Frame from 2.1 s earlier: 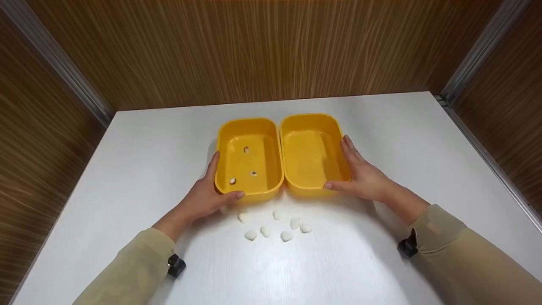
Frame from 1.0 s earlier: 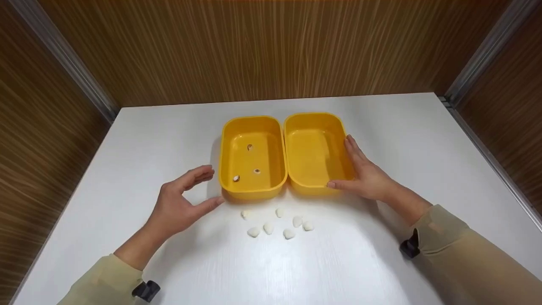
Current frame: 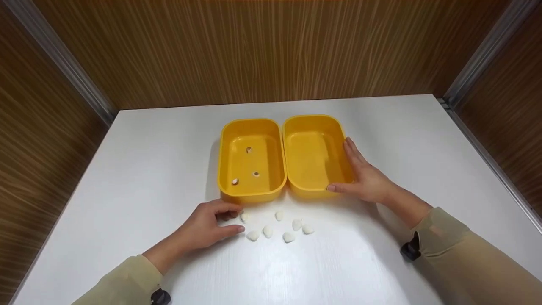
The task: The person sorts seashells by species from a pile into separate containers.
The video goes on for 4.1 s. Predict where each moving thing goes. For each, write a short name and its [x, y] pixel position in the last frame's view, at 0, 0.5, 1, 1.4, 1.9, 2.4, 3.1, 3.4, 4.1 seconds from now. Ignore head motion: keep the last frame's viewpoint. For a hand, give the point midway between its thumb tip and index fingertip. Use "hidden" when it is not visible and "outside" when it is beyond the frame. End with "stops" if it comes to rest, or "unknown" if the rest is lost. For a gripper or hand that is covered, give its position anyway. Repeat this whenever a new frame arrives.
small white clam shell: [245, 218] [245, 218] [245, 218] [245, 217] [245, 218] [242, 220] [241, 222] [243, 205] [276, 146]
left hand: [249, 218] [251, 218] [252, 217] [252, 217] [252, 218] [248, 220] [246, 221] [249, 205] [280, 149]

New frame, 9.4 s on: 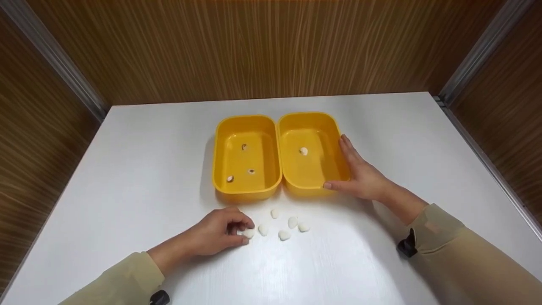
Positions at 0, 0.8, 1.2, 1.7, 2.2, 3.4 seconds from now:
small white clam shell: [249, 234] [248, 234] [249, 233] [249, 230] [256, 217] [287, 139]
left hand: [255, 233] [254, 235] [255, 234] [255, 230] [262, 217] [293, 143]

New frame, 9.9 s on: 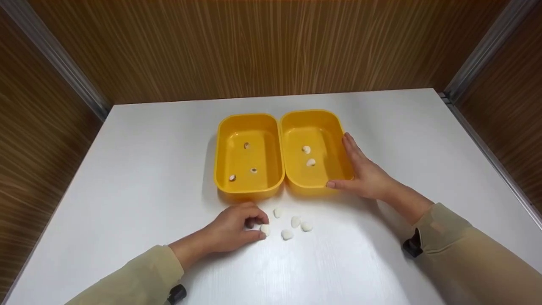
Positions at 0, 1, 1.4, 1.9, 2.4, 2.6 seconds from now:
small white clam shell: [265, 230] [265, 229] [269, 226] [283, 196] [296, 154] [303, 141]
left hand: [271, 229] [270, 228] [275, 226] [289, 197] [302, 154] [308, 143]

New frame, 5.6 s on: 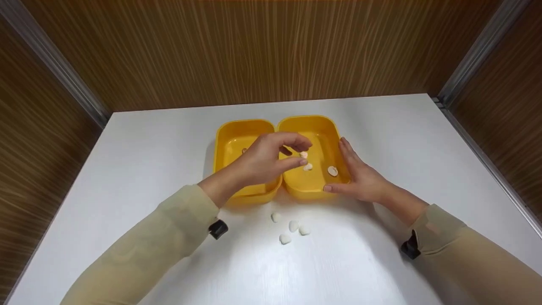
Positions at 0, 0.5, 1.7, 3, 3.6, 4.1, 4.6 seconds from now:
small white clam shell: [275, 217] [275, 217] [277, 218] [276, 229] [275, 230] stops

